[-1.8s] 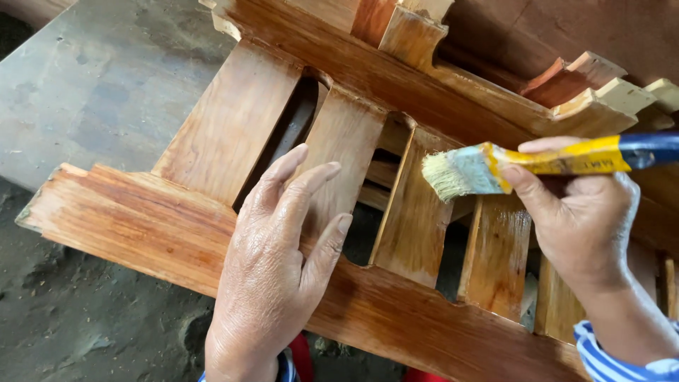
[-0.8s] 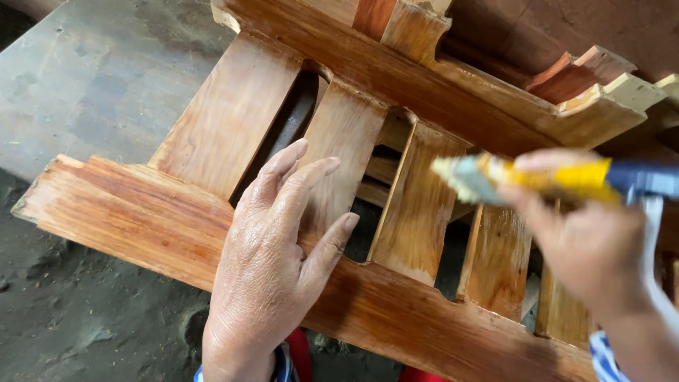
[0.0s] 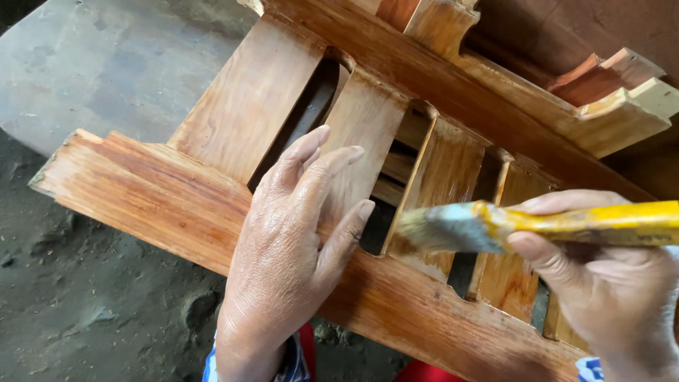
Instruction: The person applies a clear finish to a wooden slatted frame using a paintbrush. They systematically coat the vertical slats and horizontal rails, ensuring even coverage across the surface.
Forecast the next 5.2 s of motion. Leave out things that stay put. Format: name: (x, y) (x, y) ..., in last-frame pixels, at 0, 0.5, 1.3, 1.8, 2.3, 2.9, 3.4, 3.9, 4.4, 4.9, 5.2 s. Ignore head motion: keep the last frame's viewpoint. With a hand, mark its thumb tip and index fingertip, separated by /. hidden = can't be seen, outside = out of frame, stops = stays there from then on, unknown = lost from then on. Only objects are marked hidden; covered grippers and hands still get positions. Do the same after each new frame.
paintbrush with yellow and blue handle: (552, 225) (570, 255) (556, 160) (545, 150) (558, 263) (539, 201) (573, 124) (559, 204) (543, 122) (576, 151) (538, 151)
right hand: (517, 236)/(531, 217) (543, 267)/(554, 241) (527, 159)/(547, 141) (511, 156)/(524, 142) (535, 279)/(541, 249) (508, 223)/(509, 199) (519, 124)/(542, 114) (516, 224)/(523, 201) (491, 123)/(514, 113) (535, 154)/(557, 136) (487, 147)/(504, 130)

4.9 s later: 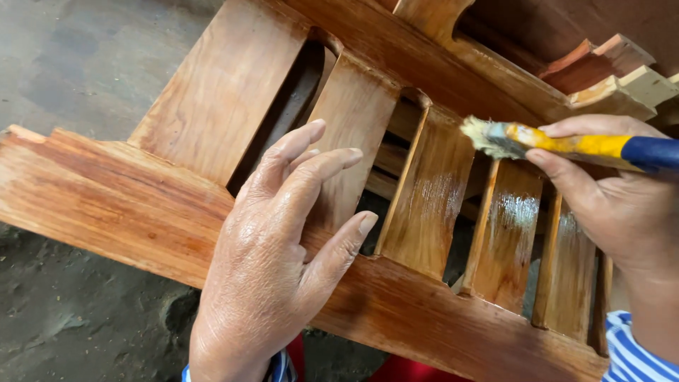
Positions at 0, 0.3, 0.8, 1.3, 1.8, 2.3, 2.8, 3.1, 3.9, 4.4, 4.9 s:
paintbrush with yellow and blue handle: (573, 145) (539, 148) (559, 151) (500, 214) (537, 98) (526, 256) (585, 137) (534, 123) (583, 184) (628, 155) (558, 179)
right hand: (531, 149)/(553, 130) (484, 142)/(504, 125) (512, 148)/(537, 130) (448, 250)/(446, 213) (496, 106)/(510, 100) (489, 286)/(486, 246) (537, 137)/(572, 120) (481, 123)/(502, 108) (528, 164)/(562, 177) (585, 134)/(613, 143) (503, 158)/(545, 172)

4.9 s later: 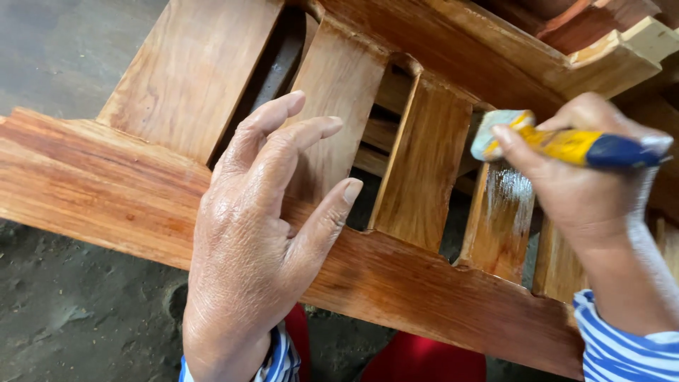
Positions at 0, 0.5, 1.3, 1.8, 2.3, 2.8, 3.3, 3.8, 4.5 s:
paintbrush with yellow and blue handle: (557, 143) (580, 150) (555, 137) (611, 147) (589, 228) (608, 177) (551, 179) (545, 61) (581, 107)
right hand: (499, 125)/(543, 137) (536, 124)/(587, 136) (496, 115)/(537, 130) (584, 159)/(614, 138) (520, 218)/(549, 232) (567, 171)/(592, 180) (505, 194)/(530, 214) (521, 72)/(535, 85) (551, 99)/(577, 109)

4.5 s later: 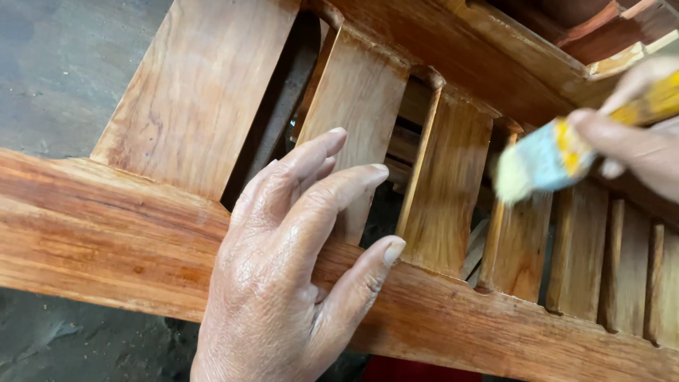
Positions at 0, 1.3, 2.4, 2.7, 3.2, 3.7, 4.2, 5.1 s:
paintbrush with yellow and blue handle: (605, 122) (623, 141) (612, 189) (618, 282) (662, 283) (672, 203) (640, 112) (542, 14)
left hand: (392, 238)/(376, 172) (388, 240)/(375, 180) (350, 192)/(332, 169) (341, 192)/(340, 167) (368, 206)/(366, 181) (395, 217)/(371, 178) (378, 219)/(369, 182) (249, 223)/(270, 214)
right hand: (573, 112)/(600, 123) (561, 114)/(603, 132) (567, 183)/(601, 201) (574, 277)/(611, 296) (592, 315)/(606, 281) (607, 208)/(650, 186) (571, 98)/(622, 99) (476, 35)/(506, 17)

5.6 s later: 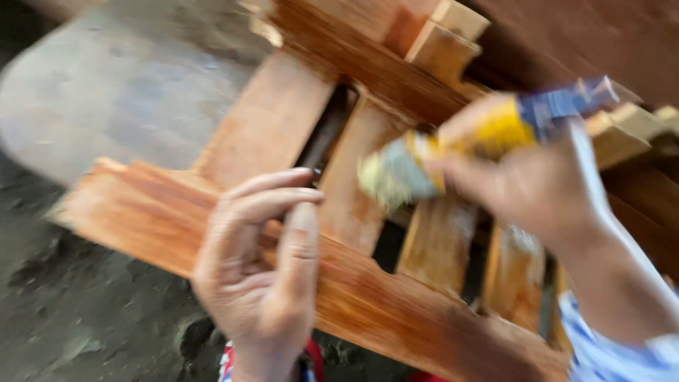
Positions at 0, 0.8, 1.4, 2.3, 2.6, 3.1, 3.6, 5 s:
paintbrush with yellow and blue handle: (477, 138) (667, 327) (640, 202) (645, 297) (652, 244) outside (668, 299) (599, 246)
left hand: (301, 202)/(310, 199) (290, 195)/(295, 191) (293, 192)/(301, 186) (304, 193)/(305, 186) (347, 188)/(344, 184) (613, 342)/outside (614, 310)/(673, 280) (613, 270)/(625, 266)
right hand: (427, 155)/(441, 144) (633, 347)/(643, 305) (596, 216)/(608, 200) (612, 314)/(610, 288) (606, 238)/(639, 227) (672, 309)/outside (632, 321)/(667, 300) outside

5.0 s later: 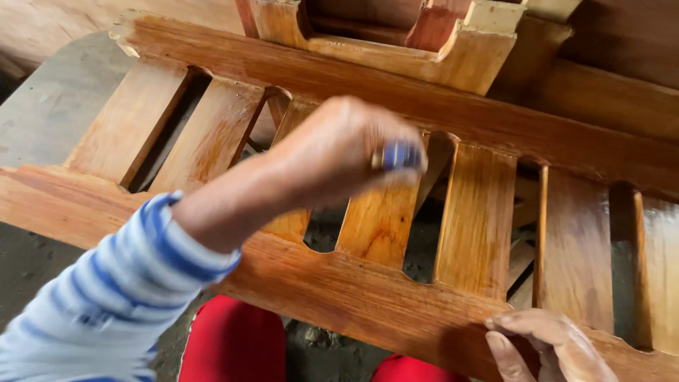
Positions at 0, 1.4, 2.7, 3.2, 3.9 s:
paintbrush with yellow and blue handle: (390, 157) (316, 138) (240, 230) (308, 101) (317, 156)
left hand: (419, 181)/(420, 172) (356, 173)/(360, 161) (260, 267)/(247, 260) (320, 130)/(304, 122) (320, 211)/(279, 197)
right hand: (496, 328)/(502, 321) (533, 365)/(521, 331) (540, 334)/(533, 326) (558, 345)/(541, 317) (536, 321)/(534, 327)

